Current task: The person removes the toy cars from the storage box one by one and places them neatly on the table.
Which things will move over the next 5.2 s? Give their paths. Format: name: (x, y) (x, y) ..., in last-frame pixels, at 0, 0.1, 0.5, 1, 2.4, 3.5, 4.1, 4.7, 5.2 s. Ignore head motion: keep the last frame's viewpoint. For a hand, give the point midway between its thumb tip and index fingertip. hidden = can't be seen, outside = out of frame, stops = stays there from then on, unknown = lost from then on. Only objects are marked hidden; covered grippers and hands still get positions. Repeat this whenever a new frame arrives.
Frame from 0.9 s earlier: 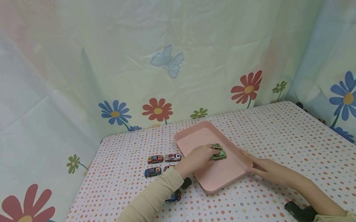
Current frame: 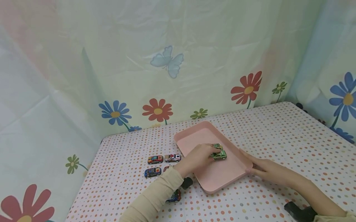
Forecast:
bright green toy car: (219, 155) (219, 154) (212, 154) (199, 156) (157, 174) (150, 183) stops
left hand: (225, 155) (225, 154) (218, 155) (206, 156) (164, 175) (157, 183) (158, 183) (162, 171) (191, 148)

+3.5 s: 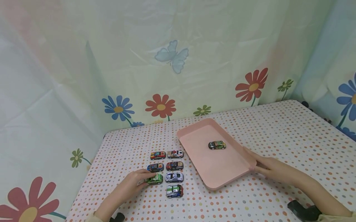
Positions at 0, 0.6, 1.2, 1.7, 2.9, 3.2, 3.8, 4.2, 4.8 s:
left hand: (160, 179) (160, 179) (165, 167) (194, 145) (227, 136) (226, 145) (226, 145) (225, 145) (222, 144)

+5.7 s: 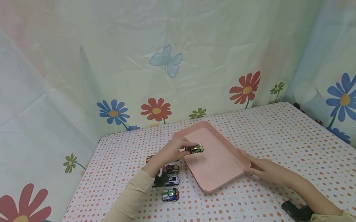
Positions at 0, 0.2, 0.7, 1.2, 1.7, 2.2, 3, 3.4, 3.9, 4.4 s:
black and green multicolored toy car: (194, 149) (188, 151) (176, 159) (161, 169) (152, 183) (149, 195) stops
left hand: (201, 149) (195, 152) (182, 160) (167, 170) (158, 184) (156, 195) (155, 196) (155, 196) (153, 195) (144, 176)

